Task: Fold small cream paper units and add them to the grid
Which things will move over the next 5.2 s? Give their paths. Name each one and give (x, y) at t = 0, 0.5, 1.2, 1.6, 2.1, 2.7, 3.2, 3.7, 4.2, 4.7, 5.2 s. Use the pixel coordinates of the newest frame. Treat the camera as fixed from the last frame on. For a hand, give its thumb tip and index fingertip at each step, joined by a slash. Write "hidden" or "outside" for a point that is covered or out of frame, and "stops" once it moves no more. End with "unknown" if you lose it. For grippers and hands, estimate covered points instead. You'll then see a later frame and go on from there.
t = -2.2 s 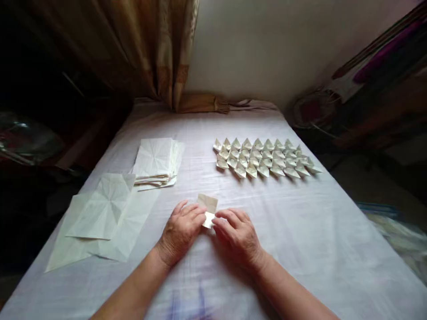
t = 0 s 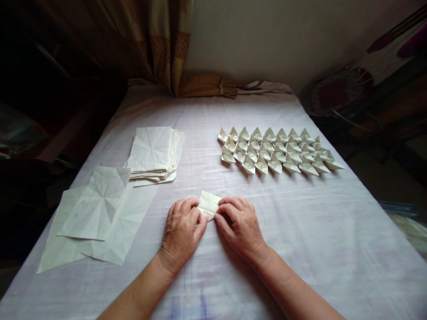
small folded cream paper: (209, 204) (209, 204) (210, 204) (210, 204) (210, 204) (210, 205) (207, 207) (209, 206) (208, 206) (211, 203) (207, 214)
left hand: (204, 216)/(201, 223) (204, 215)/(201, 223) (204, 215)/(201, 223) (204, 215)/(202, 222) (204, 215)/(201, 221) (204, 215)/(200, 222) (194, 221)/(192, 225) (208, 215)/(204, 215) (196, 222)/(200, 218) (211, 214)/(210, 220) (194, 222)/(203, 222)
right hand: (219, 213)/(219, 217) (219, 213)/(218, 216) (224, 226)/(213, 217) (224, 225)/(213, 216) (222, 225)/(212, 216) (224, 225)/(213, 217) (224, 226)/(214, 217) (225, 226)/(213, 217) (224, 225)/(213, 218) (224, 222)/(215, 214) (218, 226)/(212, 225)

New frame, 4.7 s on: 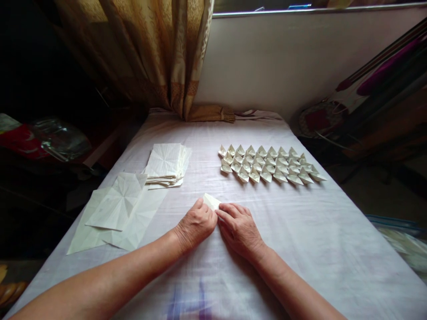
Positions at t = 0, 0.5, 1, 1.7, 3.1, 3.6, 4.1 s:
small folded cream paper: (211, 204) (208, 212) (206, 214) (204, 212) stops
left hand: (211, 212)/(210, 219) (197, 217)/(204, 219) (196, 228)/(206, 223) (193, 228)/(206, 223) (195, 229)/(206, 224) stops
right hand: (222, 219)/(215, 213) (217, 222)/(212, 222) (215, 223)/(212, 224) (212, 216)/(213, 220) stops

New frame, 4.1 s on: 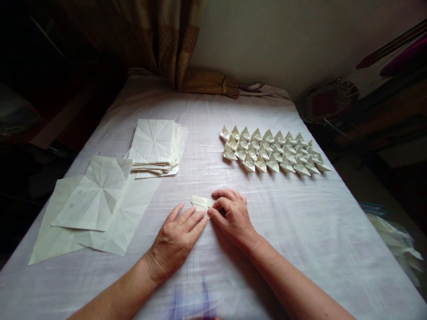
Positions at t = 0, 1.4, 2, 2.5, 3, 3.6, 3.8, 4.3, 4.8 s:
small folded cream paper: (202, 205) (205, 206) (205, 206) (204, 206) (205, 206) (206, 207) (205, 206) (209, 209) (212, 208)
left hand: (198, 229)/(208, 220) (199, 228)/(208, 221) (194, 230)/(206, 224) (192, 229)/(204, 224) (193, 228)/(204, 224) (193, 228)/(201, 223) (193, 227)/(201, 224) (197, 214)/(205, 212) (202, 211)/(210, 208)
right hand: (211, 208)/(214, 213) (223, 200)/(224, 194) (213, 225)/(207, 218) (213, 227)/(207, 222) (215, 228)/(207, 222) (217, 232)/(206, 226) (214, 233)/(205, 226) (219, 230)/(208, 220) (219, 213)/(214, 208)

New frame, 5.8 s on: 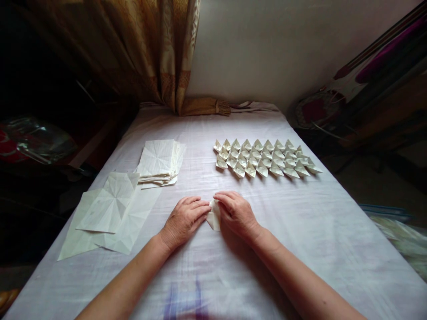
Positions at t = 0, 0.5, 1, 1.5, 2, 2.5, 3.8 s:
small folded cream paper: (213, 215) (219, 215) (215, 214) (213, 213) (211, 212) (211, 211) (206, 211)
left hand: (205, 215)/(212, 208) (216, 220)/(219, 215) (207, 220)/(214, 214) (208, 221)/(211, 210) (210, 222)/(211, 210) (209, 217)/(211, 210) (194, 216)/(195, 217)
right hand: (221, 204)/(213, 200) (228, 203)/(222, 203) (229, 208)/(221, 207) (226, 214)/(220, 212) (219, 215)/(217, 212) (218, 218)/(215, 218) (217, 213)/(218, 218)

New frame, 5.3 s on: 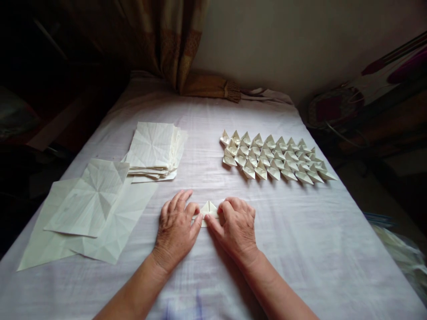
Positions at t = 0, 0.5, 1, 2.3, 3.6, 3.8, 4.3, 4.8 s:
small folded cream paper: (209, 212) (210, 215) (209, 216) (226, 205) (205, 216) stops
left hand: (198, 214)/(197, 214) (194, 214)/(196, 214) (188, 215)/(194, 213) (228, 206)/(217, 206) (192, 227)/(194, 229) (191, 222)/(191, 225) (190, 217)/(190, 223) (191, 216)/(190, 221)
right hand: (211, 213)/(219, 215) (226, 211)/(229, 214) (226, 211)/(229, 215) (226, 216)/(224, 218) (221, 219)/(219, 220) (221, 213)/(222, 218) (218, 210)/(222, 216) (218, 210)/(222, 217)

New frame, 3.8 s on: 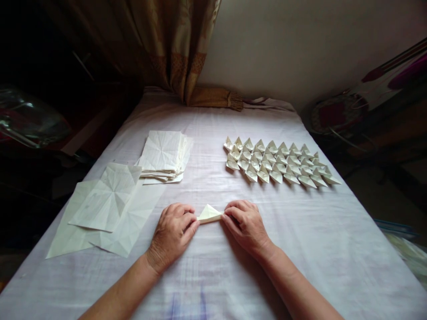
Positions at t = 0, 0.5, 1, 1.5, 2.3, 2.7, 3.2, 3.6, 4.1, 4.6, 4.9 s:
small folded cream paper: (209, 213) (208, 214) (208, 214) (208, 214) (209, 214) (212, 214) (212, 213) (210, 214) (211, 215) (207, 176) (207, 168)
left hand: (196, 221)/(196, 224) (195, 217)/(195, 222) (196, 216)/(195, 220) (198, 217)/(196, 219) (194, 218)/(193, 220) (205, 224)/(212, 214) (198, 241)/(208, 220) (202, 223)/(204, 220) (204, 218)/(206, 217) (206, 181)/(198, 169) (209, 174)/(204, 174)
right hand: (224, 214)/(225, 219) (221, 211)/(225, 217) (222, 211)/(226, 218) (222, 215)/(216, 216) (225, 212)/(227, 216) (225, 212)/(227, 217) (225, 212)/(227, 216) (222, 217)/(220, 211) (222, 219)/(221, 213) (216, 183)/(218, 184) (214, 171)/(216, 174)

